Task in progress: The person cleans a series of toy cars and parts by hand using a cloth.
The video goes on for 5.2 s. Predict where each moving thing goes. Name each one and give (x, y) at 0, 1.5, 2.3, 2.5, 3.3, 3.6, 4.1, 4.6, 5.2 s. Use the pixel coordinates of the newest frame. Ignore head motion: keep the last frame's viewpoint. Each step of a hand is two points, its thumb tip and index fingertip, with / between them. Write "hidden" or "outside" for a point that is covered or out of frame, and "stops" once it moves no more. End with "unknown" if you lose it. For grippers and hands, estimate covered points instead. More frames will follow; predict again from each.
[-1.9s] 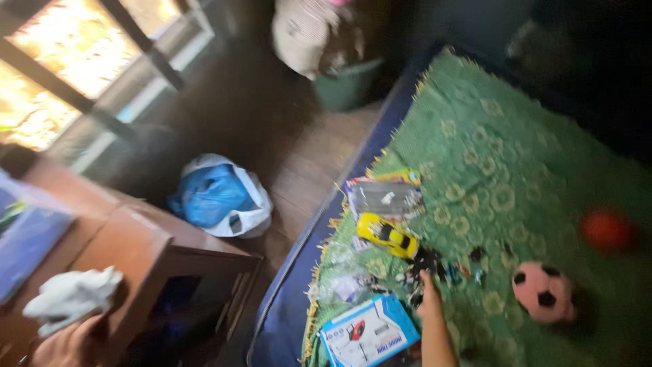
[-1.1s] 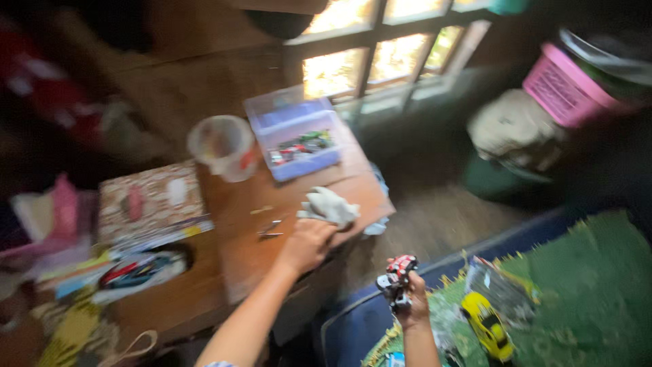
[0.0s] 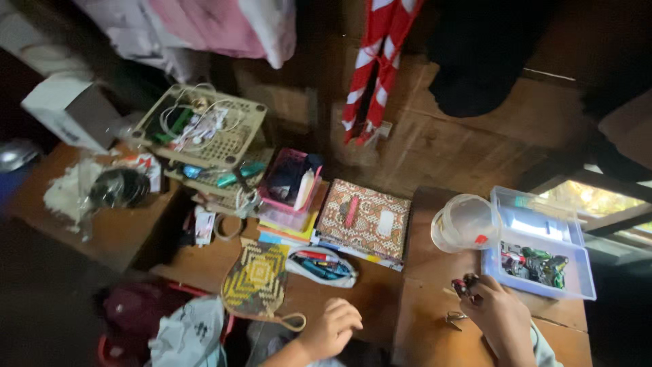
light grey cloth: (543, 349) (304, 217) (313, 206) (319, 204) (315, 203) (327, 194) (306, 212) (317, 211) (323, 205)
bunch of small dark toy cars: (468, 288) (250, 215) stops
pale blue and white toy car: hidden (281, 213) (298, 206) (295, 199) (309, 226) (309, 222) (301, 226) (308, 228) (303, 217)
left hand: (351, 323)/(357, 322) (270, 228)/(269, 210) (287, 217)/(295, 203) (295, 209)/(295, 194) (308, 224)/(320, 223) (304, 224)/(309, 212) (301, 223)/(310, 211) (309, 231)/(317, 217) (304, 222)/(306, 204)
right hand: (464, 294)/(471, 291) (314, 240)/(310, 194) (310, 225)/(309, 203) (318, 216)/(321, 199) (312, 213)/(313, 199) (328, 202)/(330, 190) (303, 228)/(304, 208) (312, 221)/(313, 206) (320, 220)/(322, 202)

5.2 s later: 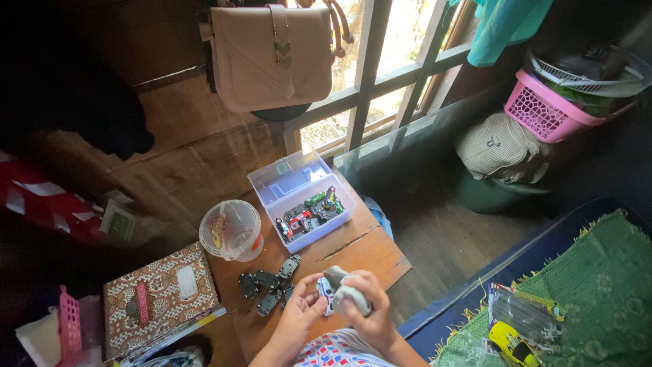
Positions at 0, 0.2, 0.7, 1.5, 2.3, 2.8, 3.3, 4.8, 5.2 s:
light grey cloth: (349, 292) (340, 304) (342, 302) (345, 298) (349, 293) (347, 290) (346, 293) (335, 310) (329, 317)
pale blue and white toy car: (325, 295) (325, 291) (326, 293) (327, 300) (328, 300) (321, 303) (321, 304) (308, 298) (302, 291)
left hand: (326, 301)/(326, 277) (329, 304)/(328, 278) (328, 306)/(328, 281) (325, 308)/(329, 283) (324, 307)/(330, 283) (315, 304)/(323, 281) (314, 309)/(321, 284) (313, 298)/(311, 285) (301, 291)/(292, 279)
right hand: (345, 302)/(346, 283) (331, 315)/(333, 293) (328, 315)/(335, 291) (337, 305)/(338, 286) (340, 298)/(341, 284) (339, 296)/(341, 283) (339, 295)/(342, 281) (331, 319)/(332, 296) (325, 328)/(325, 302)

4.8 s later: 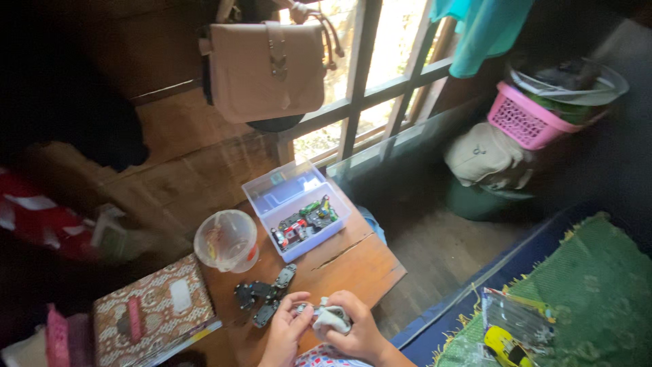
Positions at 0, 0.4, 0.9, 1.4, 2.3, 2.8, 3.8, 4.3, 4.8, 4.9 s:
light grey cloth: (332, 320) (327, 327) (333, 323) (340, 313) (336, 317) (355, 298) (351, 292) (342, 308) (345, 303) (346, 299)
pale blue and white toy car: (305, 309) (297, 302) (318, 305) (324, 317) (318, 325) (326, 325) (319, 315) (326, 312) (323, 317) (321, 318)
left hand: (309, 309)/(307, 295) (297, 302)/(288, 290) (316, 313)/(320, 300) (320, 316)/(329, 305) (315, 323)/(321, 307) (318, 329)/(324, 307) (313, 317)/(316, 300) (321, 317)/(325, 302) (317, 320)/(321, 304) (317, 321)/(320, 304)
right hand: (329, 329)/(329, 305) (322, 339)/(322, 312) (323, 331)/(329, 306) (333, 318)/(338, 296) (329, 323)/(332, 303) (346, 300)/(352, 286) (341, 296)/(346, 282) (333, 314)/(338, 297) (336, 307)/(340, 293) (336, 304)/(340, 291)

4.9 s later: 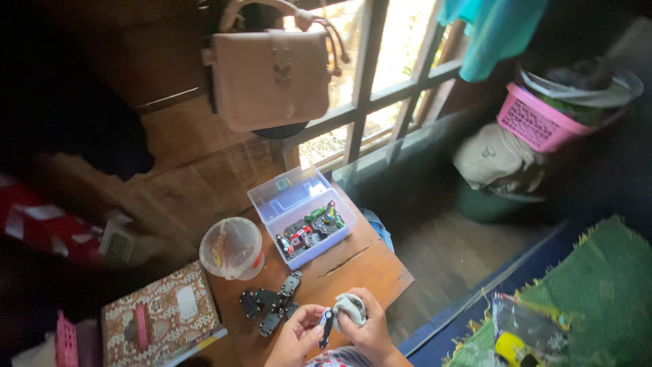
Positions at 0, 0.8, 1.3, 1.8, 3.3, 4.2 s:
light grey cloth: (350, 308) (346, 317) (347, 311) (340, 325) (348, 315) (347, 340)
pale blue and white toy car: (326, 326) (325, 320) (312, 311) (324, 316) (328, 325) (327, 332)
left hand: (322, 330)/(325, 312) (326, 335)/(324, 311) (310, 317)/(314, 304) (321, 329)/(330, 318) (322, 325)/(332, 315) (320, 332)/(326, 316)
right hand: (340, 313)/(344, 299) (338, 322)/(342, 304) (340, 318)/(343, 297) (335, 335)/(329, 303) (343, 324)/(338, 304) (337, 351)/(338, 322)

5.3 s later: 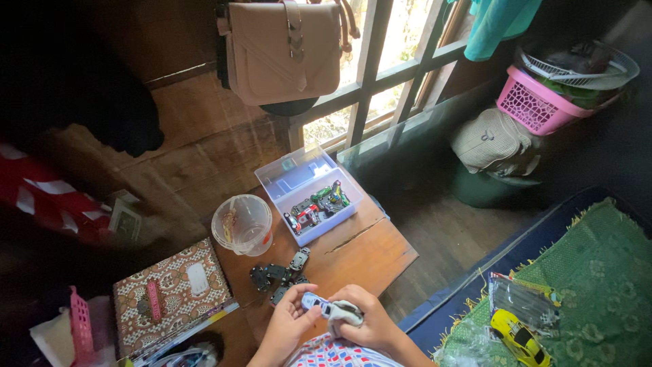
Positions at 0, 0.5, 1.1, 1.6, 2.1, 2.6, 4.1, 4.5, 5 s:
light grey cloth: (344, 315) (339, 304) (359, 292) (353, 292) (335, 297) (350, 278) stops
pale blue and white toy car: (317, 304) (322, 293) (327, 301) (322, 298) (312, 301) (320, 292) (318, 194) stops
left hand: (319, 309)/(315, 288) (318, 302)/(318, 291) (326, 313)/(328, 293) (327, 307)/(322, 284) (329, 309)/(316, 276) (321, 300)/(315, 266) (293, 278)/(286, 256) (309, 264)/(301, 252) (312, 261)/(305, 250)
right hand: (342, 324)/(332, 304) (334, 315)/(331, 280) (356, 302)/(349, 279) (350, 300)/(343, 280) (332, 308)/(326, 285) (345, 287)/(346, 268) (343, 284)/(347, 263) stops

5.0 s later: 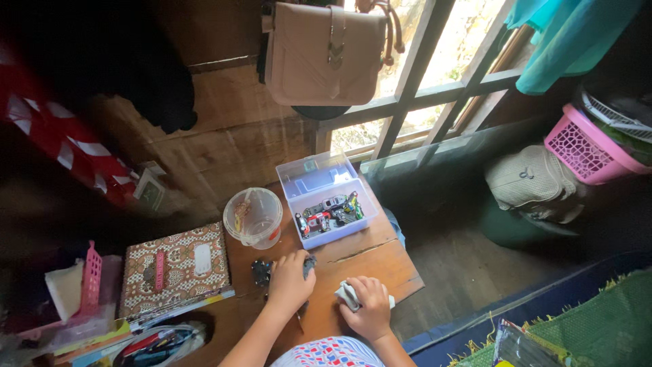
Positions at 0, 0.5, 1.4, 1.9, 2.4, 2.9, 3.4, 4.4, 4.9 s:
light grey cloth: (349, 296) (348, 295) (350, 317) (341, 321) (360, 299) (348, 306) (334, 323) (331, 334) (347, 319)
black and white toy car: (308, 265) (315, 282) (323, 343) (326, 309) (327, 304) (330, 298) (316, 315) (316, 317) (327, 309)
left hand: (312, 271)/(307, 258) (321, 286)/(312, 261) (321, 346)/(333, 324) (325, 321)/(329, 304) (325, 307)/(332, 290) (333, 312)/(334, 291) (324, 330)/(320, 308) (318, 324)/(323, 311) (328, 316)/(331, 304)
right hand: (342, 304)/(349, 280) (342, 302)/(348, 282) (341, 322)/(348, 308) (332, 324)/(337, 310) (351, 300)/(356, 289) (336, 312)/(344, 295) (323, 330)/(329, 309) (322, 340)/(333, 308) (341, 326)/(341, 301)

